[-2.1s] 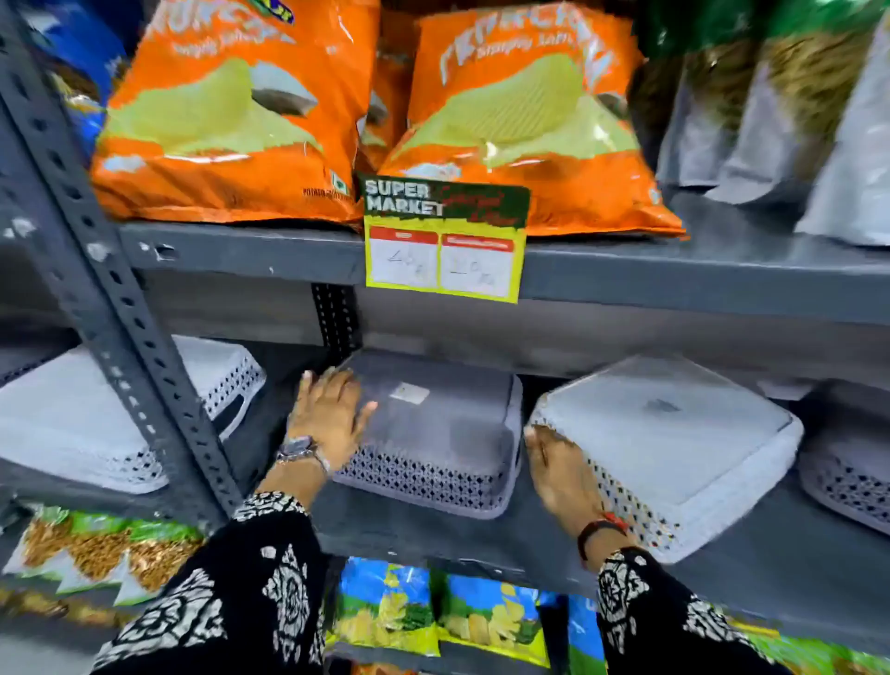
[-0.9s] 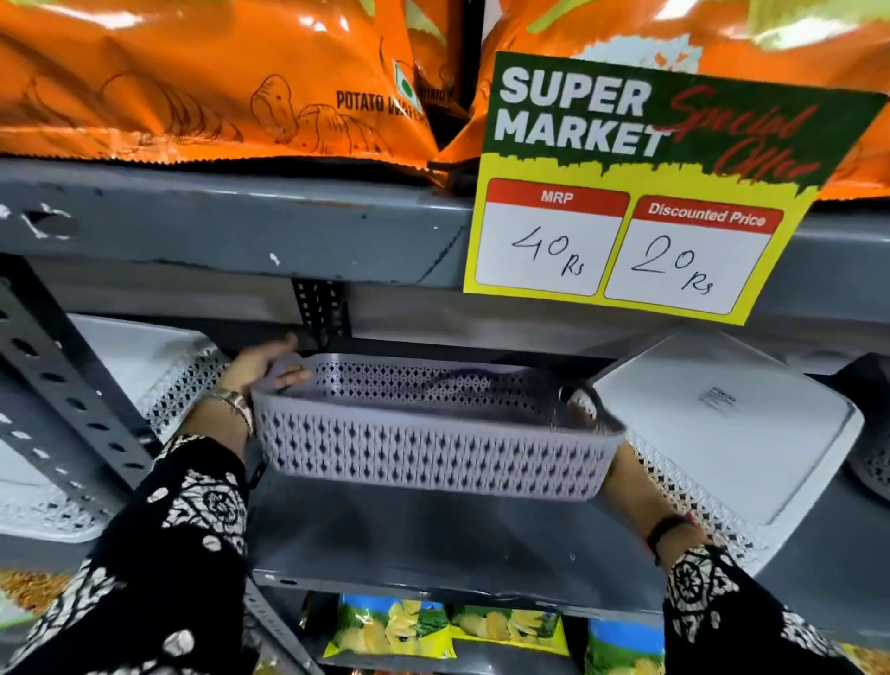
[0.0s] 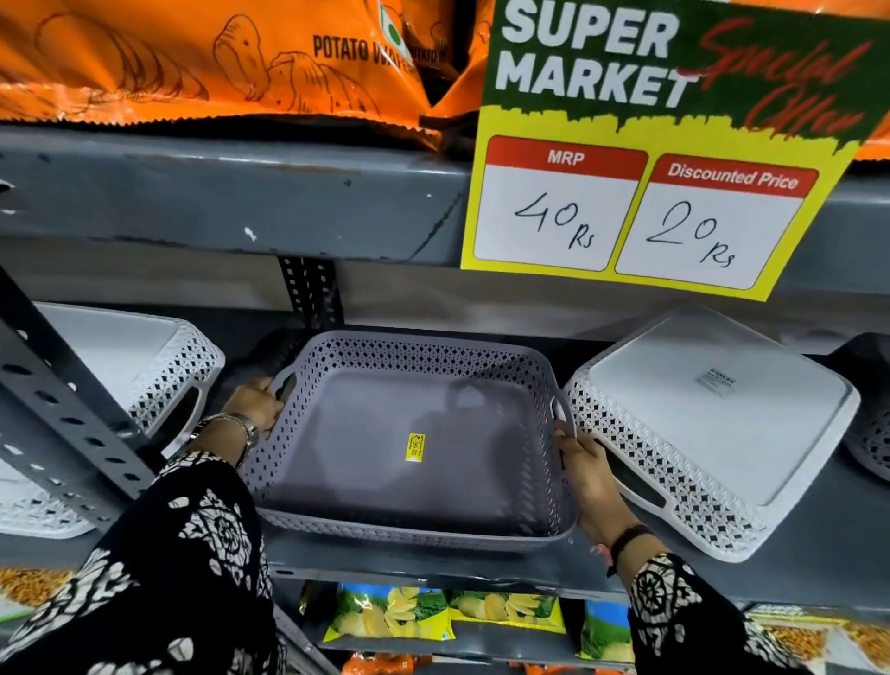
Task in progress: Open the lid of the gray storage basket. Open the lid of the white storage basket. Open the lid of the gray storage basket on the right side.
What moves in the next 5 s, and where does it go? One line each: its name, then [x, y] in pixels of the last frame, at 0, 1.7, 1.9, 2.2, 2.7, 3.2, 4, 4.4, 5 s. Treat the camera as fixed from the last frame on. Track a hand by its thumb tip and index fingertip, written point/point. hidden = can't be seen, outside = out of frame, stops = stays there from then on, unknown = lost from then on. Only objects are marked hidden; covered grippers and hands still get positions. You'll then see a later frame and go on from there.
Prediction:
gray perforated plastic basket: [414, 438] [438, 441] stops
white perforated plastic basket: [712, 429] hidden [688, 365] [723, 404] [691, 446] [684, 452] [621, 447] stops
gray perforated plastic basket: [871, 411] [871, 411] [871, 411] [871, 411] [871, 411] [871, 411] [871, 411] [883, 447] outside

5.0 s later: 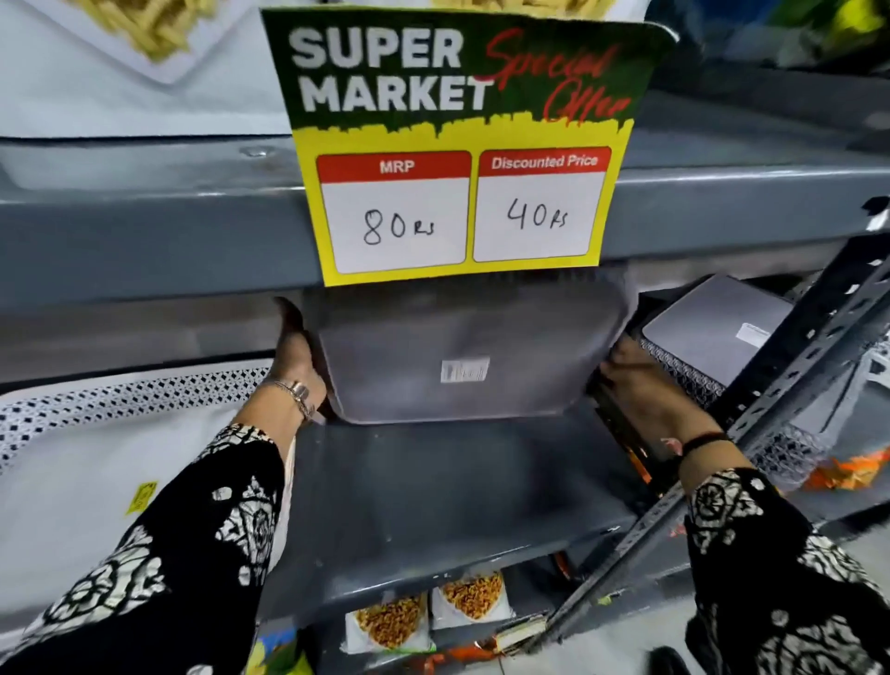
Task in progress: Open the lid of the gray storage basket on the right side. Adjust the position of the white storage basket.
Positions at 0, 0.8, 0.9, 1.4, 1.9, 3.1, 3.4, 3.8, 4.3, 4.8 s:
white perforated plastic basket: [125, 487] [125, 487] [125, 487] [125, 487] [184, 486] [187, 485] [184, 494] stops
gray perforated plastic basket: [466, 351] [470, 437] [470, 437] [483, 433] stops
left hand: [291, 296]/[363, 323] [328, 442]/[323, 438] [329, 447]/[319, 438] [210, 418]/[198, 375] outside outside outside outside outside outside
right hand: [596, 368]/[582, 338] [604, 410]/[595, 417] [606, 415]/[590, 423] [432, 362]/[442, 353] [279, 430]/[330, 406] [301, 452]/[301, 394] [300, 459]/[299, 401] [293, 452]/[295, 407] stops

